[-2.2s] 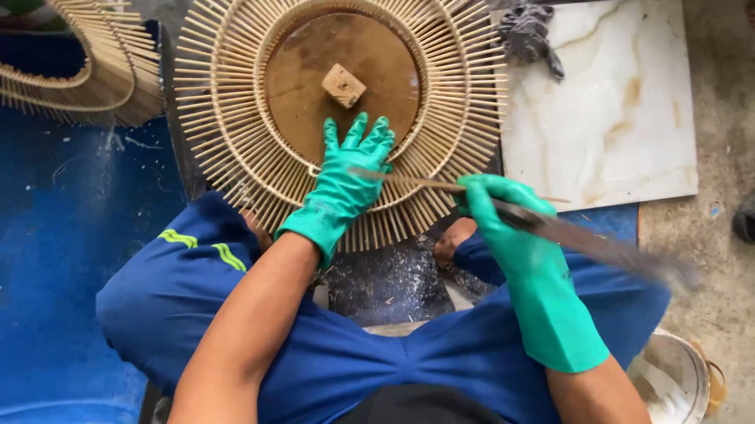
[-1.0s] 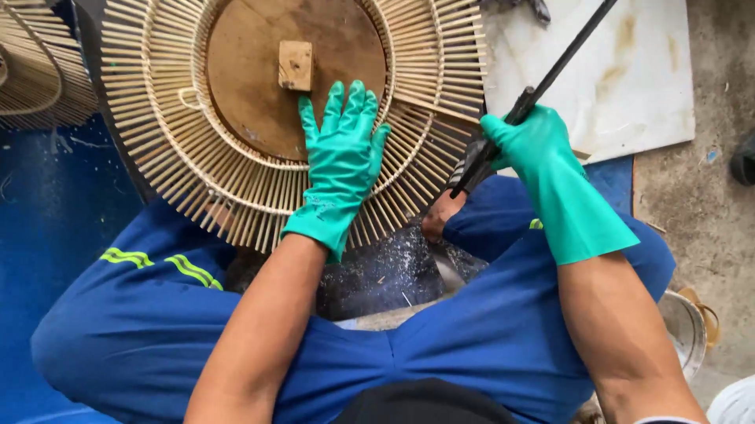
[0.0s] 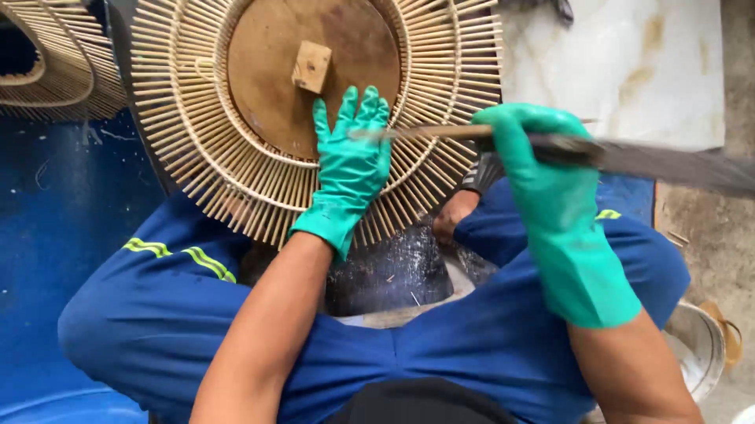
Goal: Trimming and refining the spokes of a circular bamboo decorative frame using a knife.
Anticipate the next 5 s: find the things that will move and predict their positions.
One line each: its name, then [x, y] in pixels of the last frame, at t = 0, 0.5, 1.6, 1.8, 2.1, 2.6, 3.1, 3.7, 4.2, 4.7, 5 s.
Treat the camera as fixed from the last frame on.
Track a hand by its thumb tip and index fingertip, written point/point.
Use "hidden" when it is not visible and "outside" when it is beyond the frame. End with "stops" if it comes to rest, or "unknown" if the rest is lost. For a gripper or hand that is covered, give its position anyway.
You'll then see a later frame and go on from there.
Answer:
circular bamboo spoke frame: [315, 71] [323, 70] [328, 66] [321, 65] [317, 65] [317, 69] [329, 80] [331, 70] [319, 76] [319, 68] [320, 81]
long dark knife: [613, 159] [651, 91] [558, 80] [584, 93] [498, 255] [494, 255] [588, 69] [579, 75] [505, 247] [494, 260] [495, 250]
thin bamboo measuring stick: [472, 130] [541, 94] [523, 107] [537, 98] [501, 163] [501, 215] [547, 96] [534, 85] [516, 217] [504, 240] [518, 232]
round wooden turntable with centre block: [313, 71] [316, 71] [326, 68] [320, 68] [318, 68] [318, 69] [328, 78] [331, 75] [322, 77] [324, 72] [322, 82]
left hand: [389, 138]/[383, 110] [374, 151]/[373, 117] [353, 132]/[286, 73] [352, 132]/[289, 70] [353, 130]/[288, 70] [352, 131]/[290, 68] [352, 130]/[294, 65] [348, 135]/[301, 60] [345, 130]/[291, 57] [340, 133]/[295, 56] [347, 127]/[289, 54]
right hand: [494, 126]/[490, 126] [551, 90]/[549, 99] [516, 100]/[529, 113] [557, 93]/[560, 83] [498, 188]/[471, 179] [493, 202]/[466, 193] [540, 85]/[557, 91] [553, 82]/[555, 77] [498, 204]/[473, 194] [492, 224]/[467, 214] [493, 207]/[465, 199]

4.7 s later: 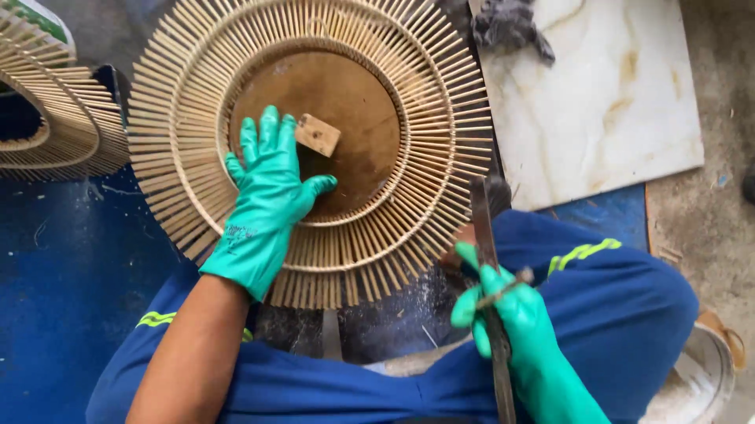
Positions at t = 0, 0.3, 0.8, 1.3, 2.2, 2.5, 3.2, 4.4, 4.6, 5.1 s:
long dark knife: [493, 312] [494, 301] [514, 299] [536, 146] [478, 312] [497, 306] [498, 302] [485, 307] [488, 304] [552, 244]
thin bamboo measuring stick: [501, 291] [514, 283] [505, 287] [507, 164] [469, 285] [520, 288] [536, 293] [510, 269] [519, 261] [523, 232]
left hand: [334, 191]/[286, 123] [340, 185]/[281, 122] [330, 193]/[292, 118] [349, 198]/[292, 129] [343, 198]/[294, 120] [341, 201]/[292, 123] [346, 197]/[288, 128] [339, 199]/[291, 124] [334, 204]/[294, 125] [330, 205]/[298, 121]
right hand: [488, 278]/[463, 263] [487, 261]/[460, 248] [507, 251]/[475, 236] [504, 161]/[523, 163] [478, 264]/[456, 250] [485, 263]/[458, 249] [492, 255]/[460, 241] [487, 263]/[455, 250] [487, 260]/[455, 248] [543, 217]/[518, 218]

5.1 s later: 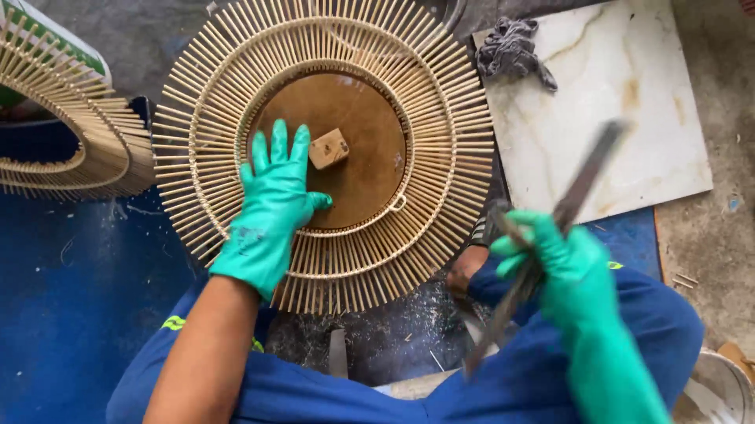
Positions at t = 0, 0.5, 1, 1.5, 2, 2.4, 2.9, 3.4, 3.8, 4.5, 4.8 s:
circular bamboo spoke frame: [323, 147] [323, 142] [321, 142] [322, 131] [324, 133] [326, 135] [328, 138] [332, 141] [328, 144] [329, 157] [326, 142]
long dark knife: [545, 247] [536, 139] [556, 135] [537, 141] [533, 134] [544, 129] [534, 135] [535, 135] [577, 218] [563, 272] [607, 126]
thin bamboo measuring stick: [517, 236] [510, 160] [530, 149] [519, 151] [517, 143] [528, 138] [521, 146] [520, 144] [527, 215] [456, 258] [553, 136]
left hand: [333, 208]/[306, 128] [342, 200]/[300, 124] [336, 195]/[305, 121] [347, 184]/[297, 106] [348, 182]/[295, 110] [340, 193]/[300, 113] [347, 190]/[296, 115] [349, 193]/[307, 119] [350, 190]/[306, 120] [348, 194]/[315, 123] [344, 184]/[311, 120]
right hand: [535, 221]/[512, 223] [505, 154]/[523, 156] [524, 143]/[538, 145] [512, 146]/[527, 145] [508, 137]/[523, 137] [517, 135]/[531, 136] [511, 140]/[526, 141] [511, 138]/[525, 140] [545, 198]/[557, 187] [476, 245]/[474, 232] [550, 129]/[554, 130]

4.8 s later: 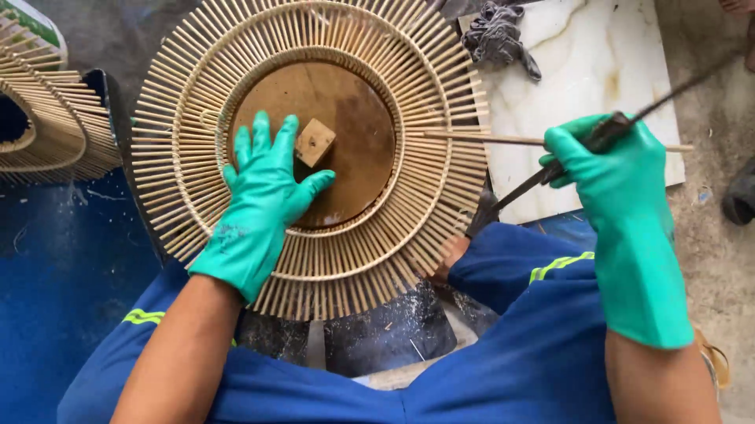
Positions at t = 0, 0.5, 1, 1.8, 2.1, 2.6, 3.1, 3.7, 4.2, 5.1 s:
circular bamboo spoke frame: [310, 141] [319, 135] [320, 135] [315, 132] [312, 132] [312, 125] stops
long dark knife: [613, 132] [542, 119] [563, 121] [537, 123] [555, 119] [529, 126] [530, 126] [532, 126] [528, 127] [570, 190]
thin bamboo measuring stick: [554, 141] [514, 135] [529, 139] [512, 145] [527, 132] [503, 145] [505, 140] [506, 140] [505, 142] [486, 188]
round wooden turntable with centre block: [313, 143] [318, 140] [317, 140] [313, 136] [311, 140] [312, 131] [308, 133] [302, 132] stops
left hand: [331, 187]/[294, 117] [335, 186]/[295, 106] [334, 188]/[286, 113] [331, 191]/[282, 105] [317, 195]/[284, 117] [332, 189]/[282, 100] [331, 188]/[275, 116] [306, 196]/[279, 121] [326, 191]/[270, 114] [324, 183]/[268, 112]
right hand: [552, 134]/[556, 134] [509, 126]/[521, 132] [522, 134]/[531, 139] [507, 136]/[516, 144] [520, 125]/[529, 131] [498, 136]/[509, 142] [500, 131]/[513, 136] [498, 132]/[510, 138] [499, 133]/[509, 138] [498, 177]/[491, 171]

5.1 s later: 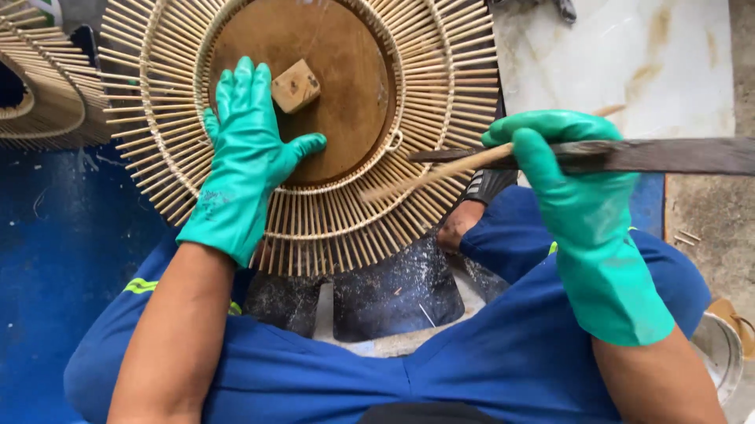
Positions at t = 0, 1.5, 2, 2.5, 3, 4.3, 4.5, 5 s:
circular bamboo spoke frame: [300, 85] [299, 83] [301, 87] [305, 96] [303, 94] [303, 109] [306, 106] [323, 114]
long dark knife: [596, 155] [549, 101] [636, 126] [633, 82] [549, 91] [640, 97] [625, 117] outside
thin bamboo measuring stick: [495, 153] [527, 117] [520, 114] [601, 78] [522, 104] [591, 127] [525, 137] hidden
round wooden turntable with centre block: [297, 87] [291, 91] [295, 95] [303, 103] stops
left hand: [320, 149]/[256, 70] [319, 152]/[269, 58] [322, 145]/[271, 55] [317, 153]/[281, 63] [328, 150]/[280, 62] [326, 158]/[274, 73] [329, 155]/[274, 71] [334, 167]/[285, 90]
right hand: [510, 141]/[503, 133] [510, 111]/[525, 119] [527, 102]/[525, 106] [568, 84]/[575, 88] [504, 103]/[518, 113] [551, 101]/[558, 104] [534, 113]/[539, 112] [724, 123]/[725, 115]

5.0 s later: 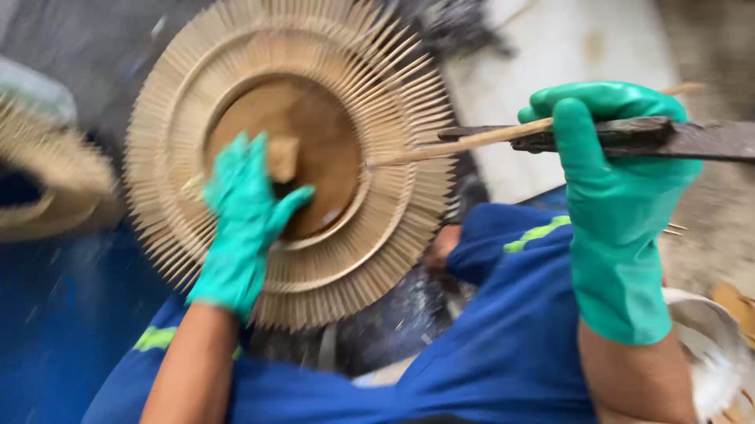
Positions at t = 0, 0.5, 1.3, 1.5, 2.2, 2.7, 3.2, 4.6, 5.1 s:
circular bamboo spoke frame: [288, 159] [281, 150] [235, 176] [132, 218] [248, 163] [268, 149] [276, 150] [267, 144] [259, 153]
long dark knife: [637, 138] [724, 322] hidden hidden [485, 144] [454, 111] [463, 126] [452, 131] [381, 160]
thin bamboo measuring stick: [537, 126] outside outside hidden hidden hidden hidden hidden hidden
round wooden turntable with centre block: [283, 159] [327, 138] [327, 138] [327, 138] [327, 138] [327, 138] [316, 152] [303, 148] [292, 153]
left hand: [305, 202]/[253, 145] [352, 288]/[347, 243] [127, 235]/[89, 174] outside [96, 287]/[92, 267] [173, 257]/[175, 246] [179, 252]/[179, 240] [282, 224]/[219, 156] [278, 230]/[210, 199]
right hand: [563, 108]/[565, 103] [715, 300]/[709, 306] unknown

